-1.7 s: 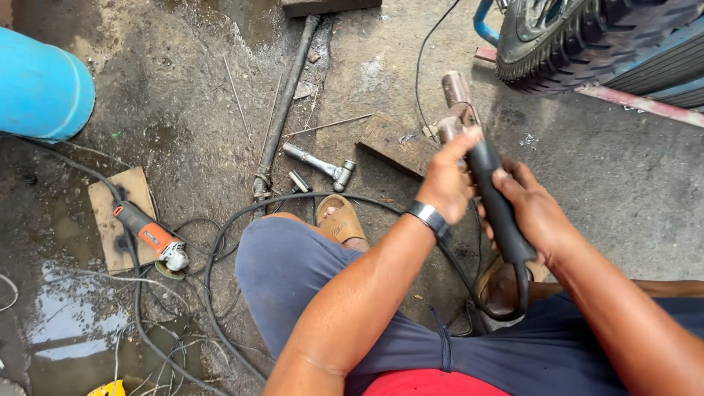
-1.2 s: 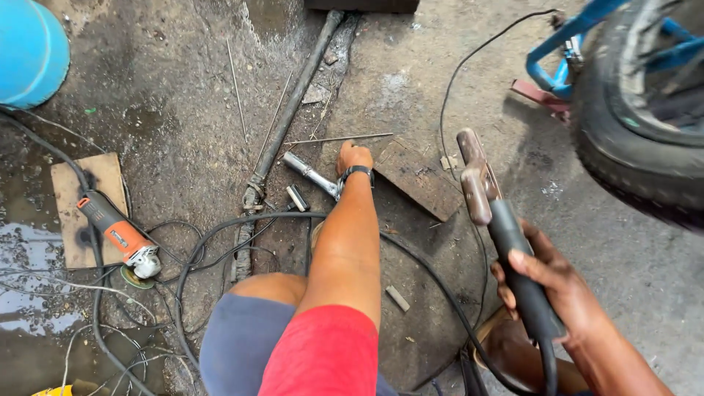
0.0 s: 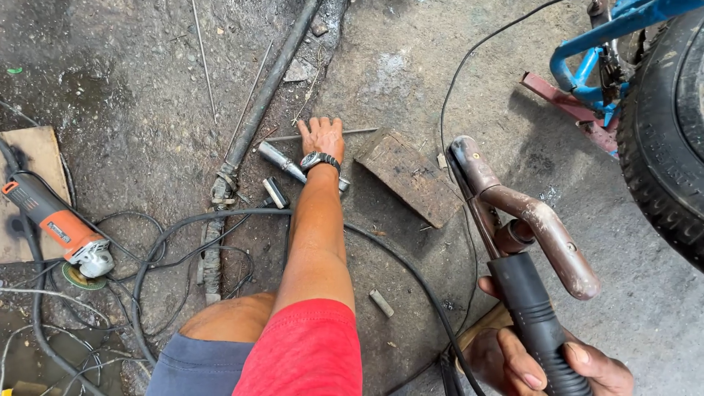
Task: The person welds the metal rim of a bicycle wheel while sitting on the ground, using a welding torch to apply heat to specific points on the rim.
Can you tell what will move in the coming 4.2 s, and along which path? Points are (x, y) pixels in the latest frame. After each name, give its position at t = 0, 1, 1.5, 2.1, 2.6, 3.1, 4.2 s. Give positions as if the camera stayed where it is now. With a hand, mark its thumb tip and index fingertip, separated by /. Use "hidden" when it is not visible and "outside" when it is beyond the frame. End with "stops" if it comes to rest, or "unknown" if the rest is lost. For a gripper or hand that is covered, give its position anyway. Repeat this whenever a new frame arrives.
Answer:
welding electrode holder with black handle: (517, 264) (517, 299) outside outside outside outside outside
thin gray welding rod: (321, 134) hidden hidden outside outside hidden hidden
left hand: (325, 137)/(336, 122) (337, 37)/(340, 37) outside outside outside unknown
right hand: (576, 350)/(486, 279) (530, 372)/(485, 296) outside outside outside outside outside

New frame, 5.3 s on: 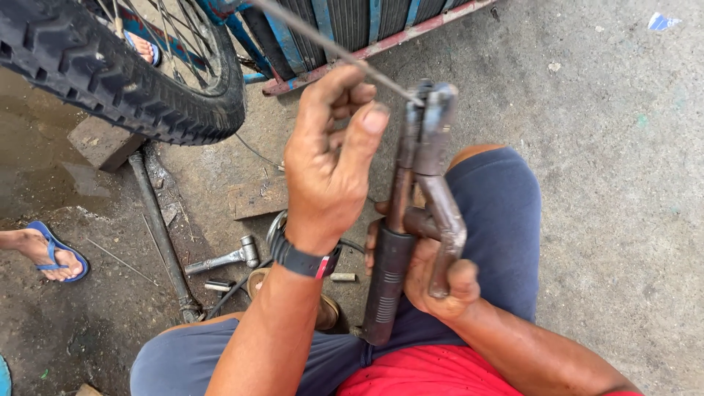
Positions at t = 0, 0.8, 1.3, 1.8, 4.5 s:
welding electrode holder with black handle: (407, 215) (465, 171) (441, 171) (456, 185) (386, 191)
thin gray welding rod: (330, 46) outside outside outside (252, 80)
spoked bicycle wheel with black tire: (132, 66) (127, 25) (102, 28) (70, 31) (87, 13)
left hand: (370, 115)/(359, 73) (52, 82)/(23, 78) (149, 127)/(91, 130) (30, 132)/outside outside
right hand: (463, 273)/(379, 208) (533, 221)/(443, 166) (507, 205)/(425, 166) (526, 219)/(434, 169) (370, 218)/(353, 224)

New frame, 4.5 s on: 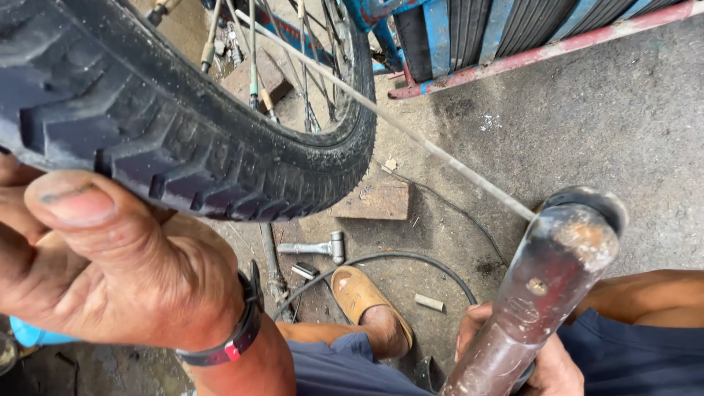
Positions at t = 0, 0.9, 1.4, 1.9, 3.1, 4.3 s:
welding electrode holder with black handle: (533, 297) (503, 272) (502, 257) (502, 254) (514, 260) (466, 300)
thin gray welding rod: (380, 112) (379, 106) (382, 97) (385, 97) (397, 106) (360, 143)
spoked bicycle wheel with black tire: (198, 116) (207, 120) (209, 122) (204, 134) (215, 133) (205, 133)
left hand: (56, 194)/outside (81, 225)/(109, 281) (82, 235)/(36, 224) (115, 262)/(81, 313) (72, 255)/(106, 303) (112, 239)/(105, 292)
right hand: (503, 330)/(474, 323) (453, 315)/(440, 294) (457, 306)/(438, 284) (459, 299)/(437, 281) (469, 319)/(443, 282) (448, 322)/(445, 296)

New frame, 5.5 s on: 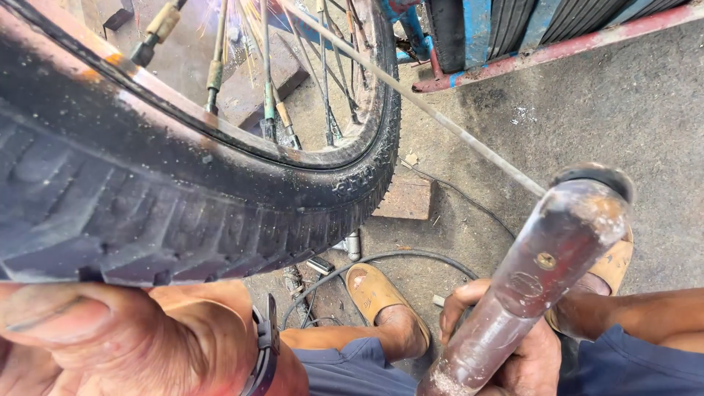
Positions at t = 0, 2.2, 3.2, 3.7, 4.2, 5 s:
welding electrode holder with black handle: (528, 280) (521, 288) (541, 304) (522, 287) (522, 286) (525, 314)
thin gray welding rod: (412, 97) (403, 105) (418, 116) (400, 104) (395, 112) (410, 122)
left hand: (125, 285)/(93, 305) (44, 306)/(84, 320) (43, 299)/(10, 295) (47, 281)/(24, 254) (52, 286)/(3, 268) (45, 303)/(9, 274)
right hand: (459, 323)/(454, 312) (459, 347)/(450, 328) (462, 344)/(454, 318) (452, 346)/(451, 334) (477, 325)/(452, 311) (478, 332)/(462, 323)

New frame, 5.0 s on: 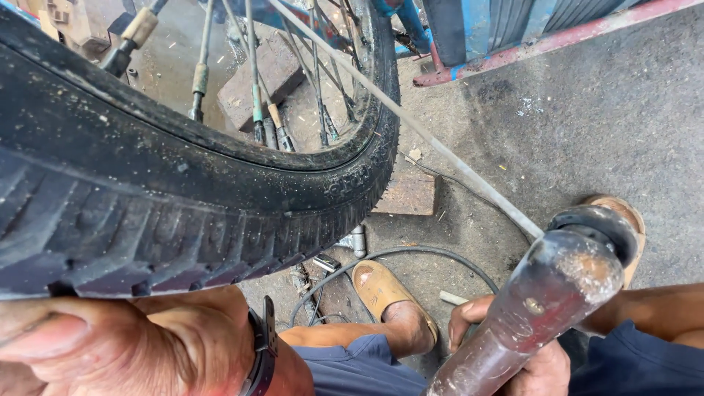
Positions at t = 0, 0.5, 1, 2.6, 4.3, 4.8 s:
welding electrode holder with black handle: (528, 314) (510, 300) (510, 295) (507, 290) (510, 288) (533, 290)
thin gray welding rod: (407, 119) (392, 110) (389, 111) (383, 109) (377, 107) (420, 101)
left hand: (40, 309)/(5, 281) (53, 284)/(81, 312) (52, 294)/outside (64, 278)/(30, 262) unknown
right hand: (479, 332)/(463, 323) (433, 313)/(455, 317) (456, 313)/(455, 317) (446, 332)/(446, 336) (447, 328)/(448, 315) (464, 358)/(454, 323)

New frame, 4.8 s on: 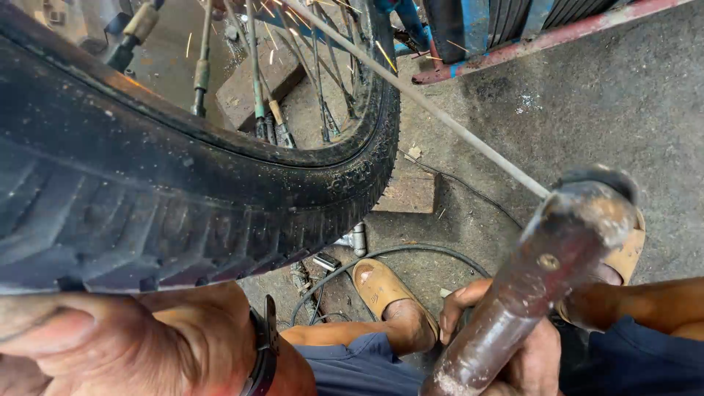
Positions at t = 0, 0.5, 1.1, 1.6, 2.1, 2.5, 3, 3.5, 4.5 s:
welding electrode holder with black handle: (531, 284) (520, 284) (508, 283) (524, 283) (505, 278) (505, 278) (506, 277) (492, 270) (510, 273)
thin gray welding rod: (416, 97) (382, 98) (370, 100) (383, 96) (374, 105) (377, 99) (387, 94) (373, 87) (396, 87)
left hand: (60, 299)/outside (36, 305)/outside (41, 317)/(12, 288) (44, 321)/(86, 354) (32, 321)/(6, 279) (46, 313)/outside (47, 314)/(27, 284) (42, 313)/outside unknown
right hand: (464, 353)/(453, 319) (443, 350)/(447, 314) (449, 321)/(450, 317) (465, 381)/(450, 309) (443, 339)/(449, 313) (438, 372)/(446, 312) (486, 395)/(445, 305) (472, 392)/(438, 301) outside/(444, 296)

